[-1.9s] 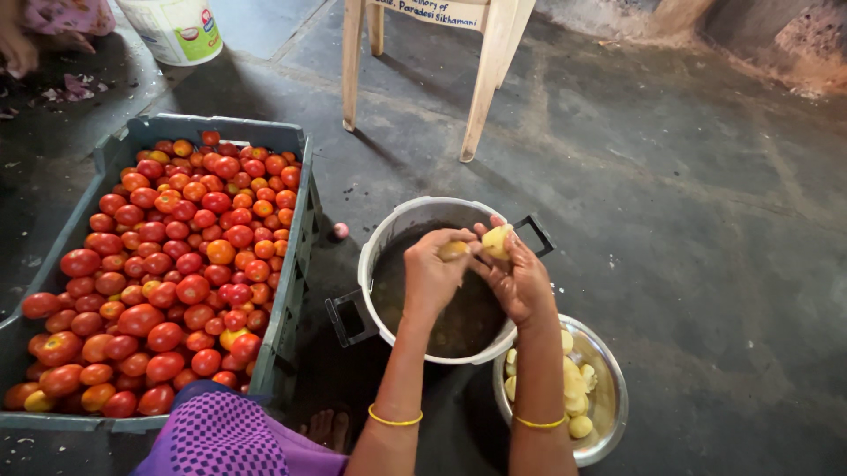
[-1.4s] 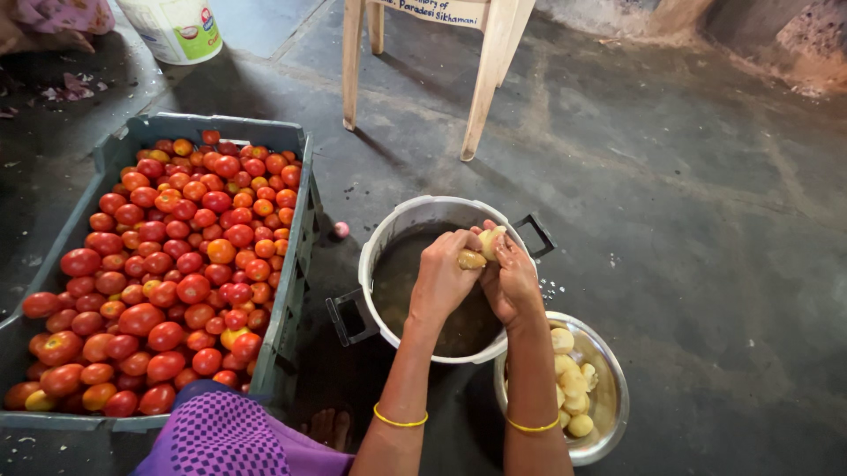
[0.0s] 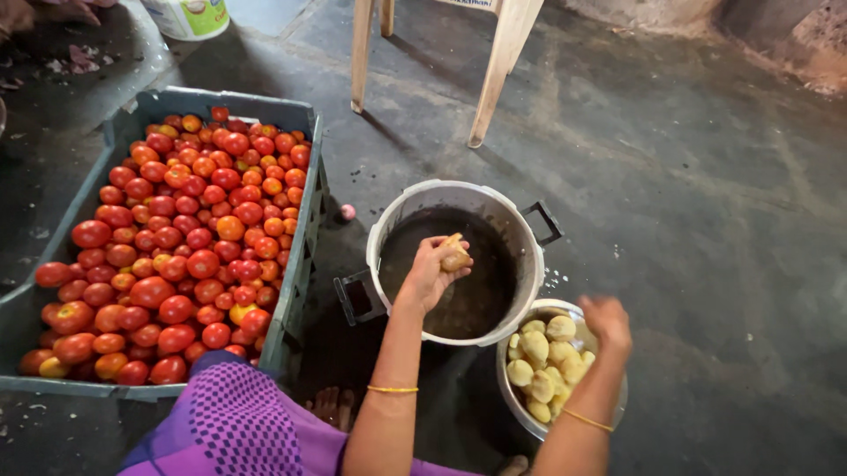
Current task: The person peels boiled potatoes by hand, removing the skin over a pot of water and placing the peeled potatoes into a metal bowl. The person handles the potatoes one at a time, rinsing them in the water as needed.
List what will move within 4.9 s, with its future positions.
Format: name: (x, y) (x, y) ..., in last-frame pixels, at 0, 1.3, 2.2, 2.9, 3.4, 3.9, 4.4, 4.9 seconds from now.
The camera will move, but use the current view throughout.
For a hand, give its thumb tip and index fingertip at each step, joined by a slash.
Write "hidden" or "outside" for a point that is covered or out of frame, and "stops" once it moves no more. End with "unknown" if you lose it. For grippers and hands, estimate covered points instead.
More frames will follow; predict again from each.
boiled yellow potato: (453, 255) (432, 251) (444, 250) (444, 252) (443, 250) (432, 243) (437, 247) (429, 240)
left hand: (451, 246)/(449, 238) (435, 237)/(426, 235) (440, 236)/(446, 227) (432, 229)/(447, 237) (434, 231)/(444, 234) (422, 224)/(438, 235) (449, 242)/(441, 239) (411, 220)/(439, 218)
right hand: (578, 300)/(579, 301) (443, 241)/(450, 232) (469, 237)/(463, 236) (516, 234)/(502, 230) (518, 228)/(507, 227) (438, 245)/(441, 224) (454, 233)/(450, 236) (486, 230)/(474, 232)

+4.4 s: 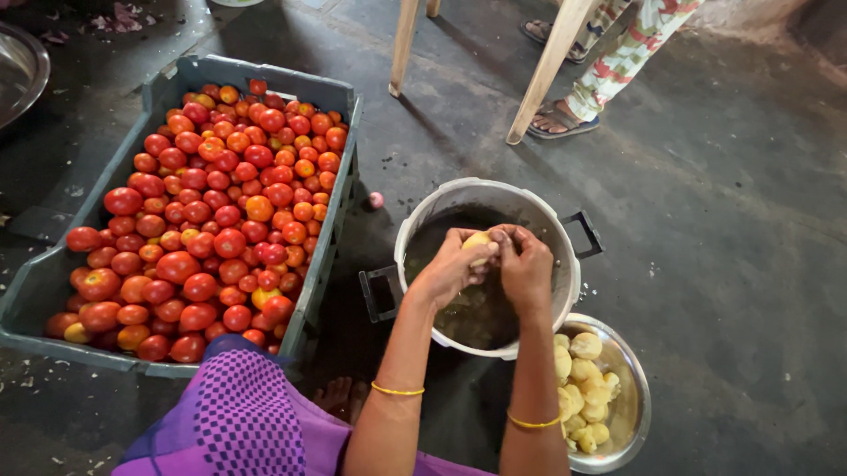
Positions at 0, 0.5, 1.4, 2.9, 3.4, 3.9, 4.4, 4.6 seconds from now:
boiled yellow potato: (478, 246) (470, 239) (555, 266) hidden hidden hidden hidden hidden
left hand: (491, 243)/(482, 238) (454, 216)/(483, 216) (513, 214)/(529, 220) (478, 272)/(470, 256) (474, 267)/(472, 258) (473, 251)/(484, 249) (477, 250)/(477, 244) (478, 260)/(481, 244)
right hand: (497, 234)/(493, 236) (532, 234)/(518, 234) (574, 243)/(549, 245) (492, 264)/(494, 257) (487, 260)/(489, 258) (499, 260)/(498, 261) (488, 255)/(493, 242) (492, 252)/(495, 244)

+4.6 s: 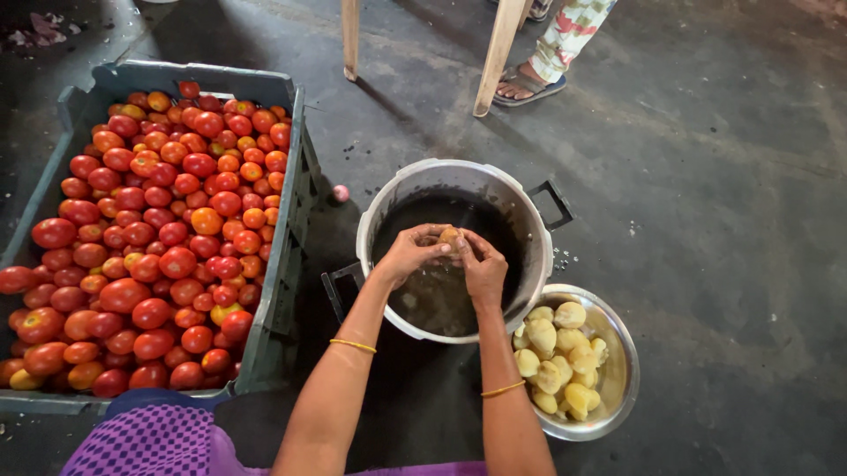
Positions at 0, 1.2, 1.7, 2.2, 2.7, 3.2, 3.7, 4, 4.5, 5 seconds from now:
left hand: (446, 247)/(449, 230) (441, 235)/(447, 239) (437, 232)/(451, 240) (444, 239)/(453, 246) (442, 238)/(453, 234) (445, 241)/(453, 237) (445, 243)/(449, 233) (443, 240)/(452, 241) (444, 243)/(452, 232) (449, 243)/(456, 221)
right hand: (459, 237)/(462, 228) (454, 244)/(455, 234) (457, 244)/(455, 235) (451, 247)/(454, 239) (462, 245)/(457, 238) (458, 247)/(458, 237) (456, 248)/(456, 235) (462, 251)/(458, 241) (465, 241)/(463, 242) (475, 242)/(474, 239)

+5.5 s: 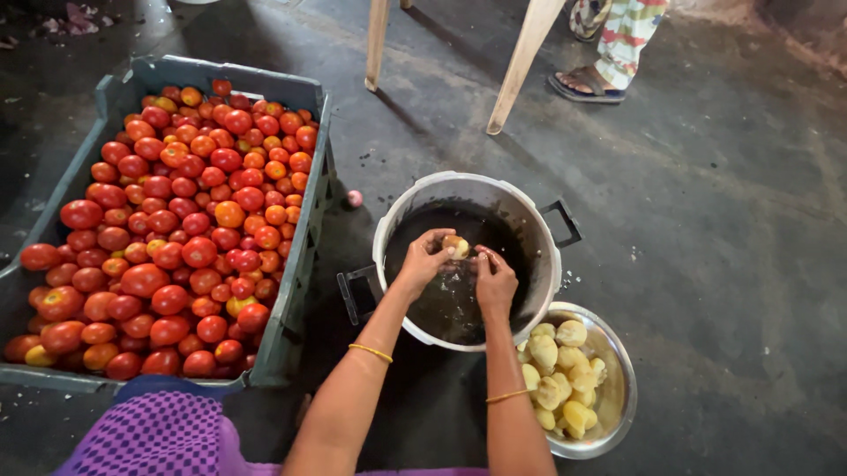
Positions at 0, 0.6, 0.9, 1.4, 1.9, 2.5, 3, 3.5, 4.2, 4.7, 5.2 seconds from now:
left hand: (453, 249)/(456, 232) (454, 253)/(458, 244) (448, 242)/(464, 246) (454, 244)/(469, 243) (450, 246)/(459, 244) (446, 239)/(463, 236) (455, 247)/(464, 240) (449, 242)/(464, 241) (444, 238)/(452, 231) (458, 251)/(463, 240) (458, 250)/(465, 244)
right hand: (479, 259)/(478, 251) (471, 256)/(472, 244) (475, 257)/(469, 251) (455, 283)/(463, 279) (463, 256)/(466, 248) (475, 254)/(470, 247) (470, 258)/(469, 249) stops

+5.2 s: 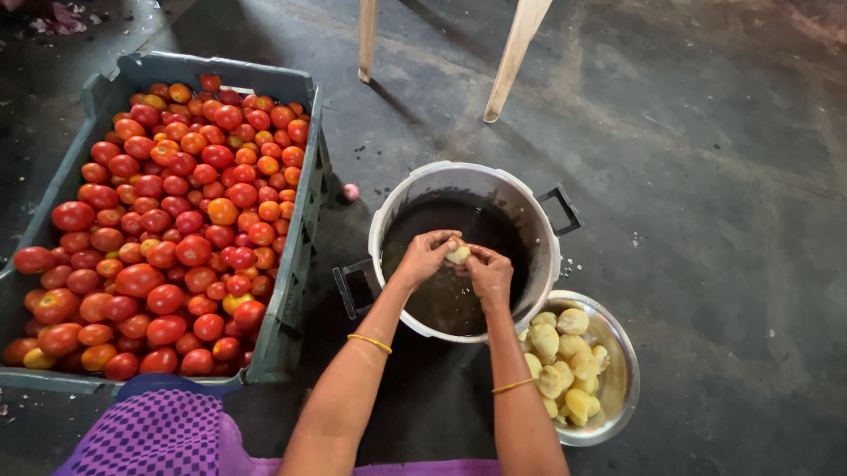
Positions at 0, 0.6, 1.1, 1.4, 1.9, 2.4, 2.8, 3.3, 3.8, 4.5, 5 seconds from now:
left hand: (454, 241)/(461, 235) (443, 230)/(452, 226) (456, 244)/(457, 235) (454, 247)/(448, 240) (447, 250)/(441, 243) (457, 244)/(455, 235) (453, 244)/(449, 238) (442, 240)/(450, 231) (455, 241)/(454, 229) (459, 243)/(458, 236) (445, 239)/(442, 239)
right hand: (467, 253)/(464, 245) (458, 259)/(463, 235) (457, 252)/(468, 229) (459, 259)/(458, 232) (454, 259)/(454, 235) (461, 255)/(465, 227) (459, 260)/(453, 233) (453, 255)/(465, 229) (456, 254)/(463, 231) (459, 256)/(466, 232) (453, 265)/(454, 240)

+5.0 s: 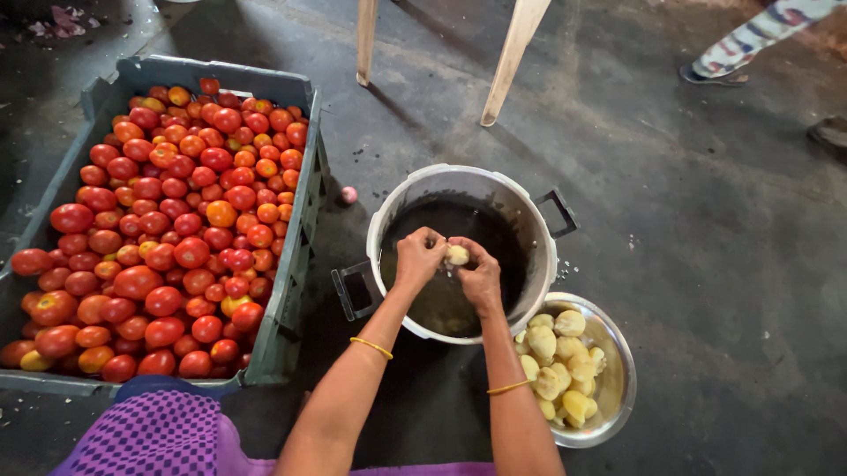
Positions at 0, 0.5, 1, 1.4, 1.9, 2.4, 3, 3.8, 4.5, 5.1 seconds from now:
small boiled potato: (457, 255) (469, 244) (458, 246) (460, 247) (455, 251) (454, 243) (450, 253) (470, 241) (467, 237) (463, 234)
left hand: (443, 240)/(440, 240) (454, 236)/(464, 240) (454, 240)/(458, 231) (455, 239)/(465, 234) (458, 246)/(462, 236) (445, 233)/(454, 232) (447, 237)/(446, 245) (450, 230)/(450, 229) (454, 229)/(454, 224) (450, 225)/(454, 222)
right hand: (451, 265)/(452, 241) (460, 253)/(470, 232) (465, 245)/(470, 232) (477, 242)/(477, 239) (466, 244)/(470, 238) (469, 244)/(465, 240) (447, 256)/(452, 241) (461, 247)/(469, 223) (456, 246)/(463, 223) (465, 240)/(466, 218)

